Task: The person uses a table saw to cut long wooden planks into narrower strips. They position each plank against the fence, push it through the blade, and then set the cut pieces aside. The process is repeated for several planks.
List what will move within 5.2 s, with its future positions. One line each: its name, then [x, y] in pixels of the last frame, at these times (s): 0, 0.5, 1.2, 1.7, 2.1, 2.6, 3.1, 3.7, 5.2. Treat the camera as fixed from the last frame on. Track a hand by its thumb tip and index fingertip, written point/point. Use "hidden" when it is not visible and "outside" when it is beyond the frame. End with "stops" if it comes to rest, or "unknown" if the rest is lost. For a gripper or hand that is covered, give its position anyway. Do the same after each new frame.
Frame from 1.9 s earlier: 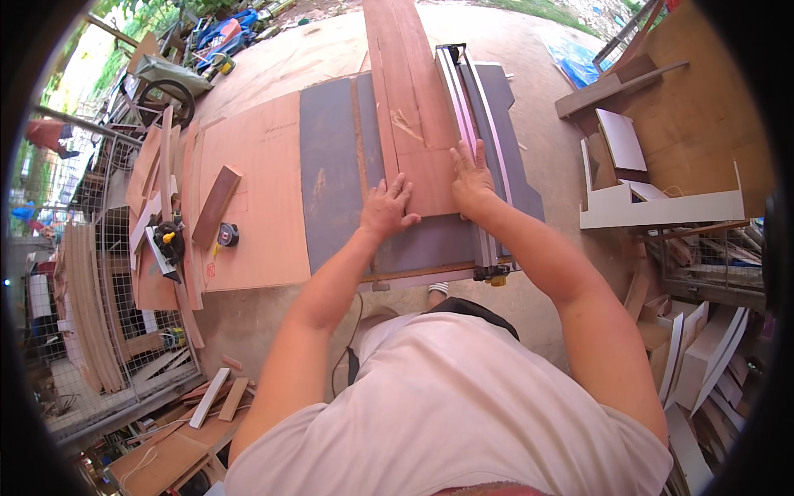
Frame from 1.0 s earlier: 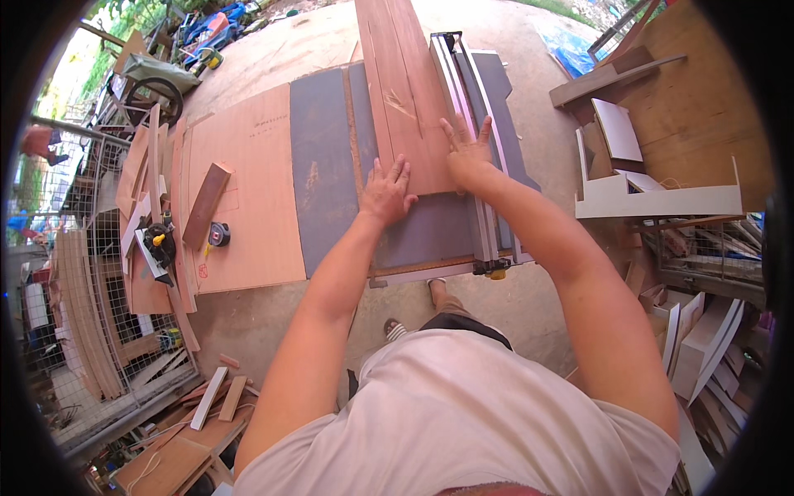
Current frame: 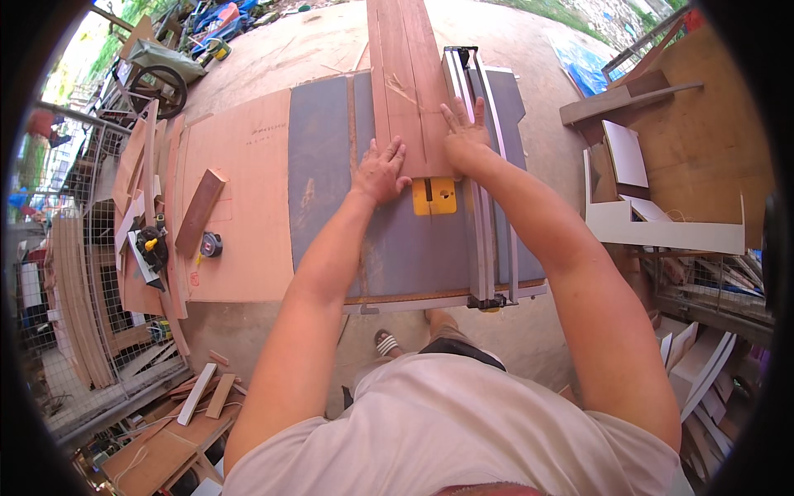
wide wooden plank with saw slit: [392, 68] [393, 47] [393, 52] [396, 57] [386, 67] [380, 68] [366, 81] [315, 141] [189, 293]
narrow long wooden strip: [426, 67] [428, 60] [426, 58] [425, 52] [424, 52] [420, 48] [418, 51] outside [354, 431]
left hand: [406, 179]/[401, 146] [398, 132]/[393, 103] [395, 100]/[389, 83] [370, 101]/[380, 84] [350, 121]/[361, 96] [347, 126]/[355, 103] [316, 144]/[328, 121] [276, 271]/[277, 243] [363, 204]/[388, 183]
right hand: [465, 177]/[456, 131] [462, 151]/[453, 131] [455, 123]/[449, 112] [456, 121]/[446, 98] [458, 108]/[450, 93] [451, 95]/[447, 88] [447, 82]/[444, 85] outside unknown

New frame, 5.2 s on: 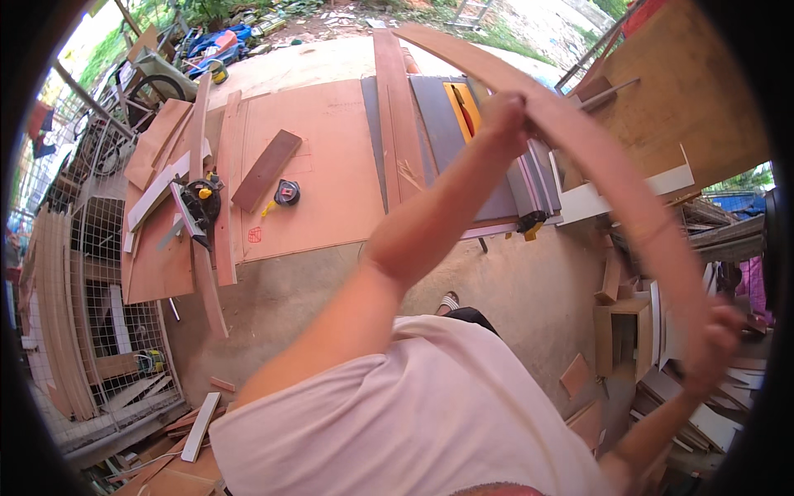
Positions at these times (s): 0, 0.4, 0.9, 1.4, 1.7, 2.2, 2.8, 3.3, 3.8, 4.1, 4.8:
wide wooden plank with saw slit: [397, 118] [397, 118] [423, 160] [436, 156] [427, 154] [411, 157] [413, 149] [420, 141] [420, 141] [418, 137] [443, 147]
narrow long wooden strip: [583, 139] [441, 167] [422, 185] [407, 183] [404, 183] [415, 185] [416, 185] [409, 178] [346, 172] [339, 168] [340, 161]
left hand: [525, 98]/[531, 94] [436, 168]/[437, 157] [401, 245]/[390, 222] [388, 246]/[392, 228] [389, 251]/[391, 235] [402, 247]/[403, 228] [401, 251]/[402, 231] [394, 238]/[379, 225] [365, 220]/[325, 205] [345, 236]/[315, 219] [398, 258]/[380, 239]
right hand: [726, 341]/[744, 303] [484, 297]/[491, 268] [432, 297]/[447, 271] [428, 273]/[445, 249] [420, 273]/[427, 253] [427, 271]/[432, 251] [427, 275]/[431, 253] [427, 258]/[436, 234] [369, 246]/[374, 226] [403, 242]/[431, 214] [447, 266]/[439, 254]

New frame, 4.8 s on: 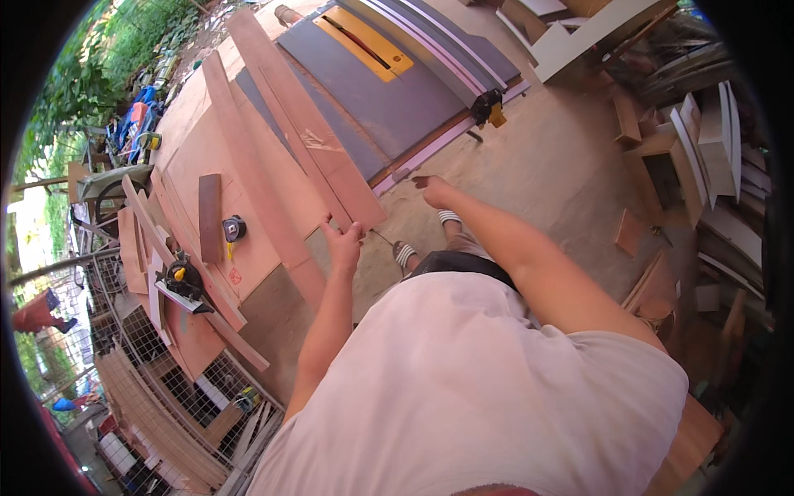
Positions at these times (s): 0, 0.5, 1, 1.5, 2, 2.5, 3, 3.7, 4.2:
wide wooden plank with saw slit: [298, 114] [333, 125] [335, 122] [260, 149] [249, 226] [282, 221] [189, 164] [403, 57] outside
left hand: [358, 223]/[334, 214] [336, 228]/[328, 222] [343, 229]/[341, 224] [320, 252]/[315, 245] [319, 341]/[310, 326] [376, 365]/[367, 353] [325, 347]/[310, 338] [276, 269]/[269, 260] [371, 146]/[366, 136]
right hand: [424, 191]/[410, 183] [354, 219]/[353, 210] [360, 191]/[358, 185] [455, 227]/[452, 216] [318, 171]/[326, 169] [298, 156]/[293, 172] [240, 53]/[219, 80] outside unknown

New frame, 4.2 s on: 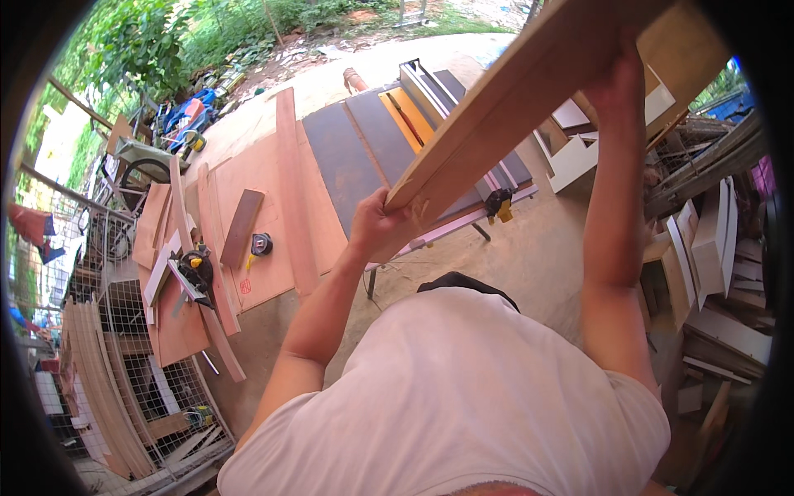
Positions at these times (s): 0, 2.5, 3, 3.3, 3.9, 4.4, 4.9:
wide wooden plank with saw slit: [521, 93] [625, 146] [546, 84] [421, 94] [410, 167] [388, 168] [366, 175]
left hand: [405, 208]/[402, 200] [522, 168]/[503, 158] [521, 174]/[519, 164] [430, 152]/[431, 145] [433, 195]/[433, 193] [353, 242]/[339, 235] [335, 301]/[328, 296]

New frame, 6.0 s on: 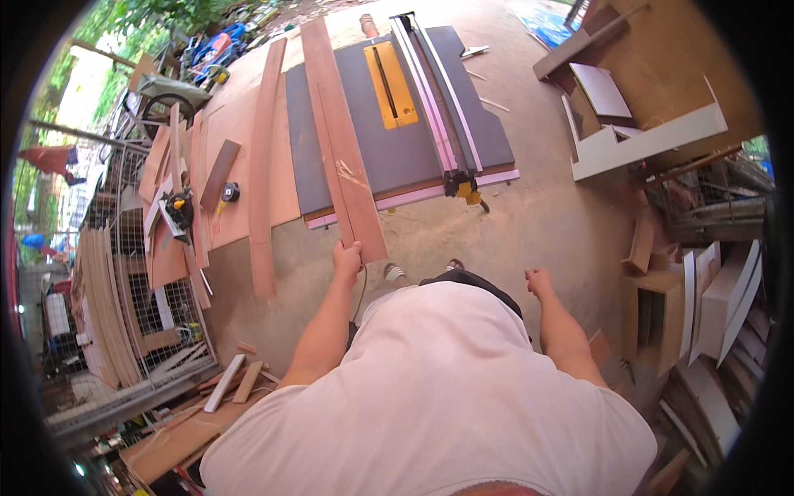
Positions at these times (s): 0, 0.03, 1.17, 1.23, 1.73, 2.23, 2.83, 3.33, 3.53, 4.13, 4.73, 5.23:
wide wooden plank with saw slit: [335, 130] [335, 132] [338, 138] [336, 138] [333, 141] [329, 140] [334, 139] [335, 142] [330, 141] [326, 146] [319, 157] [329, 147]
left hand: [360, 243]/[356, 240] [359, 243]/[356, 240] [360, 240]/[359, 241] [359, 240]/[359, 242] [348, 241]/[348, 242] [343, 246]/[343, 248] [351, 250]/[350, 248] [346, 249]/[347, 249] [346, 253]/[346, 253] [337, 264]/[332, 274] [351, 263]/[359, 266] [342, 241]/[335, 254]

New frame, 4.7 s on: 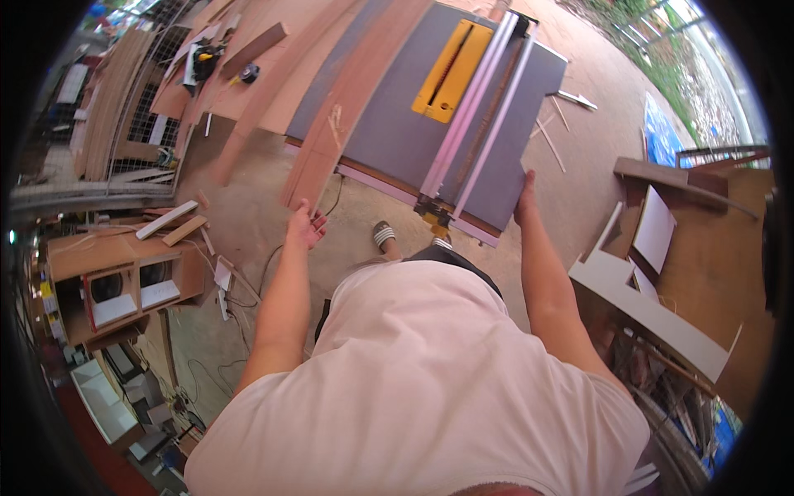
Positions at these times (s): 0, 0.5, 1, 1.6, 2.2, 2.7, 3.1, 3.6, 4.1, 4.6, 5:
wide wooden plank with saw slit: [350, 87] [362, 85] [377, 83] [427, 78] [448, 84] [457, 83] stops
left hand: [305, 197]/[312, 203] [311, 173]/[301, 178] [331, 166]/[318, 178] [372, 160]/[370, 181] [412, 165]/[400, 182] [415, 168]/[400, 176] [413, 172]/[403, 180] [410, 167]/[406, 176] [408, 166]/[405, 180] [405, 165]/[401, 183] [408, 161]/[401, 175]
right hand: [531, 171]/[512, 176] [506, 277]/[509, 282] [482, 281]/[486, 282] [465, 282]/[473, 283] [463, 289]/[470, 289] [459, 280]/[467, 280] [448, 273]/[456, 269] [441, 226]/[440, 227] [438, 224]/[440, 227] [437, 223]/[439, 228] [435, 227]/[436, 236]

